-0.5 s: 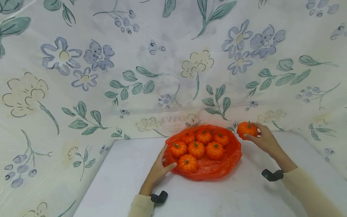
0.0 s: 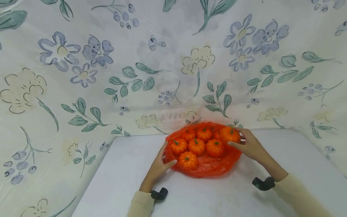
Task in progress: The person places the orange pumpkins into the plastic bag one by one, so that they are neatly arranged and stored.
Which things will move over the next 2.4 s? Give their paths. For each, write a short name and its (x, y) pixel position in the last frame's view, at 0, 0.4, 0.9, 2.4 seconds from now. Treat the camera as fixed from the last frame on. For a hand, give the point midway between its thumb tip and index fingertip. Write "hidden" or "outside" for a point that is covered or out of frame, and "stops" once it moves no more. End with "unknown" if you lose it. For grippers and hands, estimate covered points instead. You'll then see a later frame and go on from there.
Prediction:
small orange pumpkin: (230, 136) (220, 142) (214, 145) hidden
right hand: (220, 135) (210, 140) (205, 143) unknown

